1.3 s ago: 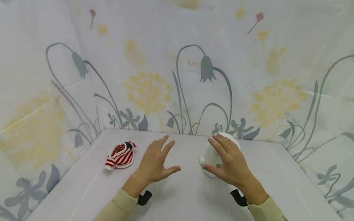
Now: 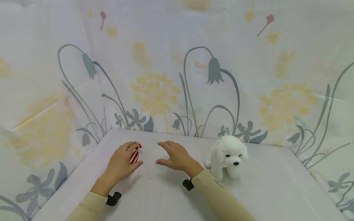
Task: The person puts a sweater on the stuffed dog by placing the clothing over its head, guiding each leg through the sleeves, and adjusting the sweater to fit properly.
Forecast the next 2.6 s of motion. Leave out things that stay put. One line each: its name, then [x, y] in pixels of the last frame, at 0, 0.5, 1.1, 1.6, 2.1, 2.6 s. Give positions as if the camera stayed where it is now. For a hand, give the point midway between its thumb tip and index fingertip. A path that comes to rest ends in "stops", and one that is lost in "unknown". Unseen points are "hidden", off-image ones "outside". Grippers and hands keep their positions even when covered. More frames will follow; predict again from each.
red and white striped sweater: [134, 154] [131, 155] [130, 158] [135, 159] [155, 157] [182, 144]
left hand: [142, 153] [131, 152] [133, 155] [138, 155] [156, 150] [178, 137]
right hand: [159, 152] [146, 152] [137, 151] [146, 152] [165, 148] [187, 138]

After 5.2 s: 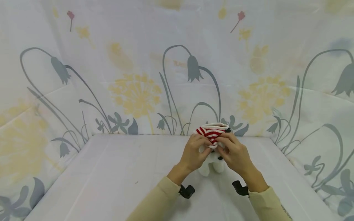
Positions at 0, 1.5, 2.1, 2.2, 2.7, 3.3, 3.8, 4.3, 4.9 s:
red and white striped sweater: [213, 133] [218, 136] [216, 139] [215, 140] [212, 138] [194, 138] [192, 138] [194, 141] [194, 141]
white stuffed dog: [212, 157] [212, 157] [212, 157] [212, 157] [210, 156] [192, 156] stops
left hand: [212, 146] [213, 147] [208, 149] [209, 151] [206, 148] [189, 147] stops
right hand: [218, 143] [237, 141] [232, 147] [229, 149] [220, 150] [203, 151] stops

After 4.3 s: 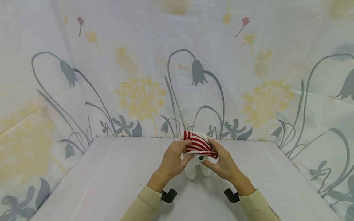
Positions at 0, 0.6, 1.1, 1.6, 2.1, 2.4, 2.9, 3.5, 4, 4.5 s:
red and white striped sweater: [198, 144] [198, 144] [196, 150] [196, 152] [196, 154] [197, 153] [197, 152] [198, 154] [198, 155] [199, 157]

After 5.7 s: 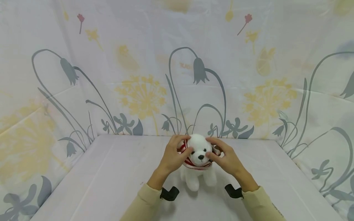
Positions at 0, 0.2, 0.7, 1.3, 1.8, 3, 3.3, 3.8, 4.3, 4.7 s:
red and white striped sweater: [196, 166] [195, 170] [193, 170] [196, 170] [196, 170] [193, 173] [194, 174] [195, 173] [195, 174] [195, 176]
white stuffed dog: [199, 161] [201, 167] [204, 170] [205, 172] stops
left hand: [193, 143] [194, 144] [198, 152] [200, 154] [198, 155] [196, 157] [194, 159] [199, 156] [198, 158] [196, 160]
right hand: [208, 146] [210, 146] [206, 155] [206, 159] [207, 159] [206, 160] [206, 162] [211, 161] stops

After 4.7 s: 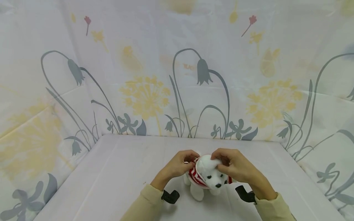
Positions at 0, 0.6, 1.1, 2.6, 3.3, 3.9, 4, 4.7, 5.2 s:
red and white striped sweater: [197, 176] [199, 178] [217, 172] [204, 171] [209, 165] stops
white stuffed dog: [208, 176] [208, 174] [203, 172] [209, 165] [213, 161] [215, 159] stops
left hand: [199, 161] [204, 158] [203, 156] [200, 157] [204, 161] [205, 168] [205, 165] [206, 163] [206, 161]
right hand: [216, 162] [217, 160] [212, 156] [212, 153] [218, 147] [225, 143] stops

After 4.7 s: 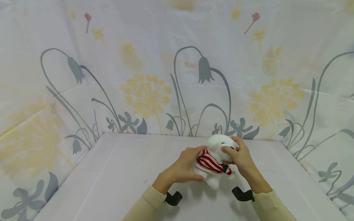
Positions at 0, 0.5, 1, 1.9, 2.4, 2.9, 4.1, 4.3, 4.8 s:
red and white striped sweater: [210, 163] [213, 164] [211, 164] [207, 162] [207, 162] [206, 162] [204, 162] stops
white stuffed dog: [216, 160] [218, 160] [217, 160] [216, 167] [215, 169] [214, 170] [213, 171] [210, 173] [208, 174]
left hand: [207, 162] [207, 160] [206, 159] [203, 155] [205, 158] [203, 162] stops
right hand: [226, 142] [227, 142] [227, 142] [205, 160] [206, 165] [205, 165] [206, 163] [207, 163] [209, 161]

